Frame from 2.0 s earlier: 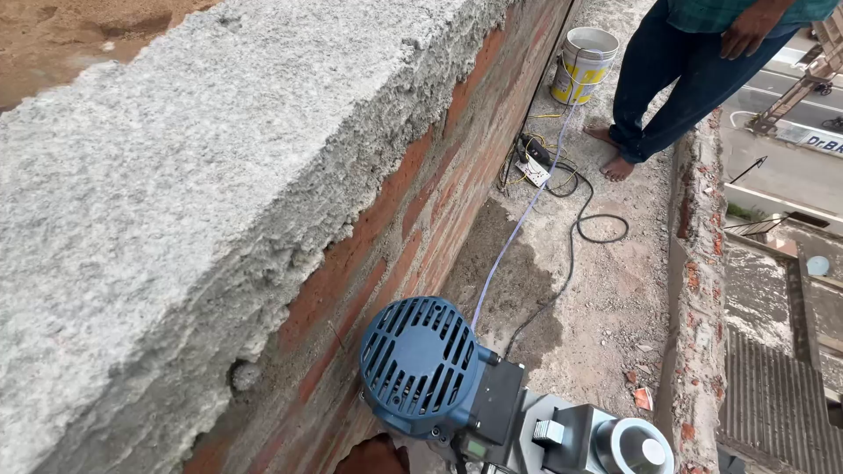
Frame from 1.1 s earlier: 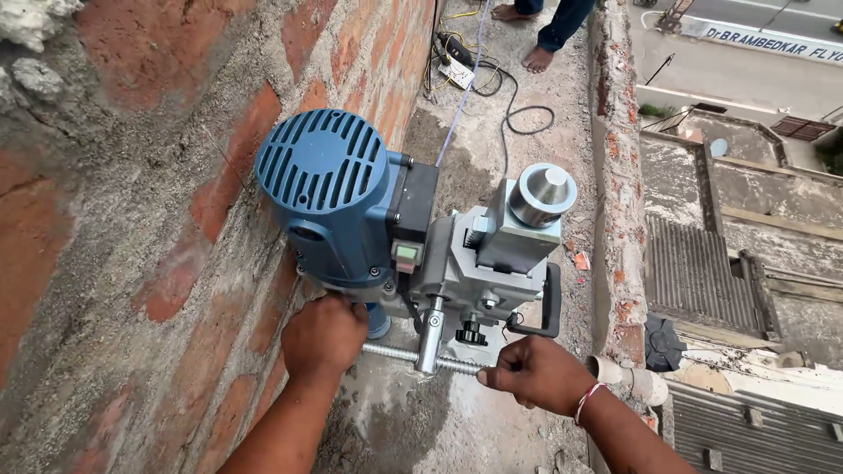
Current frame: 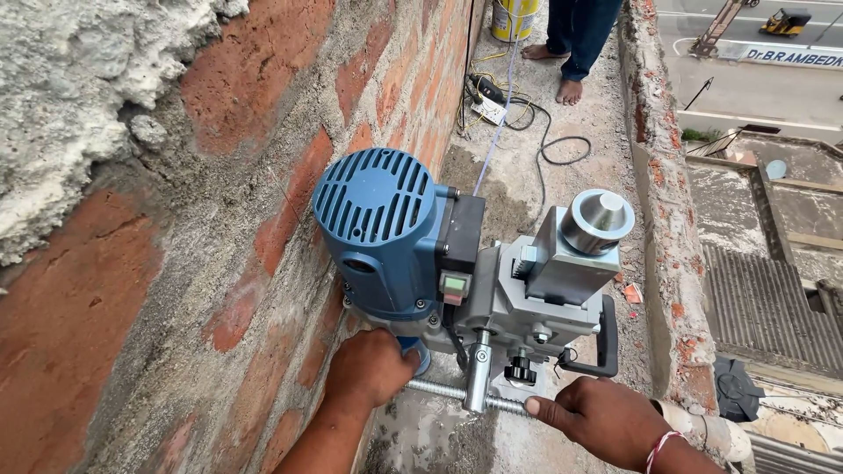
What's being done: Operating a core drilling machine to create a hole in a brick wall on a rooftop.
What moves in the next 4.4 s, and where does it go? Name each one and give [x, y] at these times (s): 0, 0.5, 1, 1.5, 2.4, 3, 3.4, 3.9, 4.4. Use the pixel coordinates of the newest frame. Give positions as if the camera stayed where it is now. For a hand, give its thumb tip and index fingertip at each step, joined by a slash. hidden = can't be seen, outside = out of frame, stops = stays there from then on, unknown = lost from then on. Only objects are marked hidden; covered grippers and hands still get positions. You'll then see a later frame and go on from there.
left hand: [415, 354]/[390, 366] [415, 344]/[396, 358] [417, 346]/[398, 364] [418, 346]/[405, 356] stops

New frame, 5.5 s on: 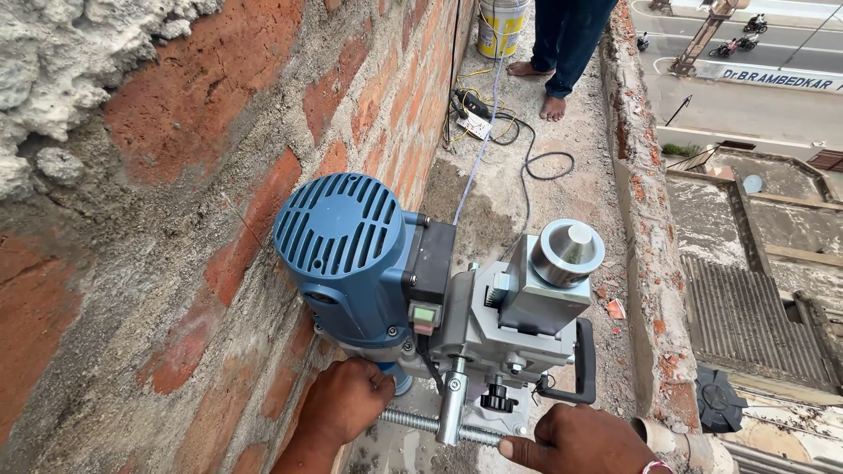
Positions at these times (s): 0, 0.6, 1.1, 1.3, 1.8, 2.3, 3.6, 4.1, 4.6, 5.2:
metal feed handle with spring and red knob: [456, 429] [455, 429] [455, 430] [455, 428] [455, 428] [456, 429] [458, 432] [458, 432] [456, 433] [473, 445]
right hand: [505, 439]/[567, 467] [504, 435]/[568, 469] [510, 436]/[561, 458] [537, 442]/[550, 448] [541, 440]/[550, 450] [539, 441]/[553, 454] [542, 423]/[551, 433] [565, 422]/[558, 447] [557, 416]/[565, 445] [558, 419]/[569, 467]

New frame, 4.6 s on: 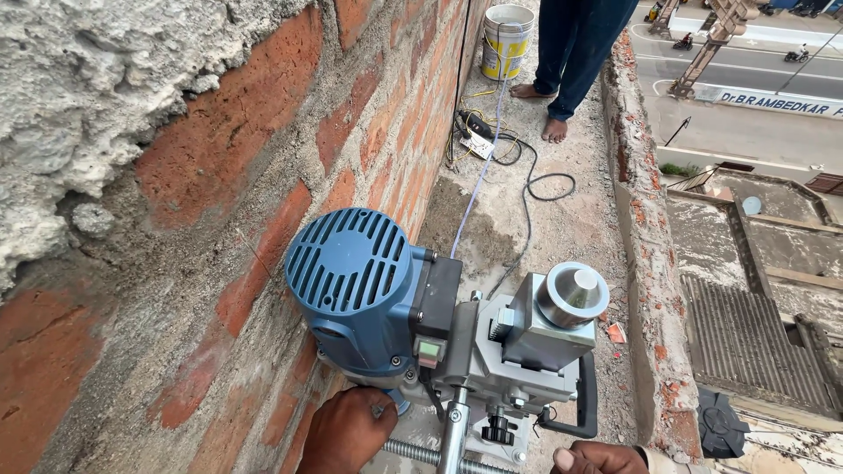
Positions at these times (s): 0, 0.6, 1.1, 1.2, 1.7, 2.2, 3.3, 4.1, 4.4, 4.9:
metal feed handle with spring and red knob: [460, 462] outside stops

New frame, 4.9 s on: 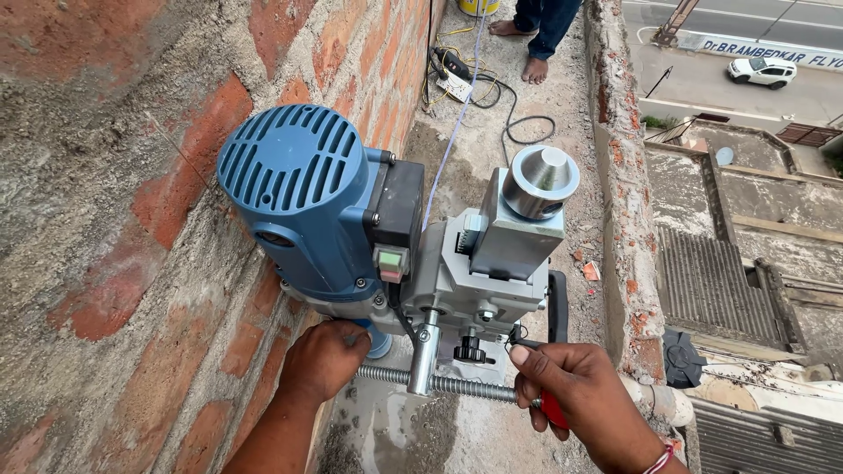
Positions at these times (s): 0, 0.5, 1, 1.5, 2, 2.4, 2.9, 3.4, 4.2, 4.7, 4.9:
metal feed handle with spring and red knob: [445, 384] [447, 382] [447, 380] [505, 388] [523, 396] [519, 394] [518, 390] stops
left hand: [367, 339]/[359, 334] [369, 336]/[361, 335] [368, 331]/[360, 329] [397, 335]/[398, 341] [410, 337]/[405, 356] [404, 334]/[400, 355] [408, 331]/[404, 345] [413, 336]/[404, 356] stops
right hand: [516, 342]/[534, 395] [515, 340]/[531, 392] [516, 338]/[533, 393] [588, 332]/[610, 383] [617, 356]/[639, 403] [606, 344]/[634, 400] [604, 338]/[631, 398] [601, 342]/[630, 408] [601, 342]/[628, 401] [598, 342]/[625, 401] [597, 337]/[627, 402]

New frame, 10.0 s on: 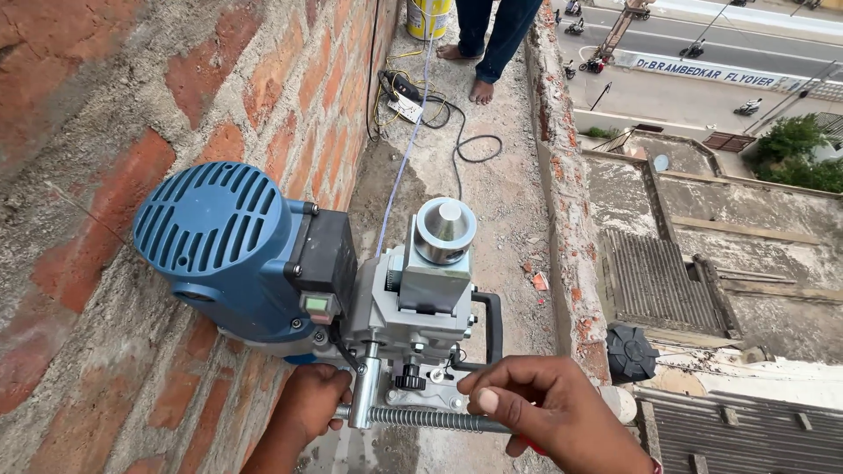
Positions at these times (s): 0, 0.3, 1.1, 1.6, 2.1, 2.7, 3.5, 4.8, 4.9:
left hand: [348, 377]/[347, 400] [348, 375]/[345, 397] [347, 376]/[346, 395] [346, 377]/[346, 394] [344, 373]/[347, 391] [340, 372]/[349, 377] [344, 370]/[349, 379] [351, 372]/[357, 384] [352, 372]/[360, 380]
right hand: [492, 377]/[480, 393] [524, 384]/[501, 413] [510, 365]/[535, 425] [505, 364]/[537, 423] [501, 359]/[533, 416] [499, 359]/[531, 420] [496, 360]/[527, 423] stops

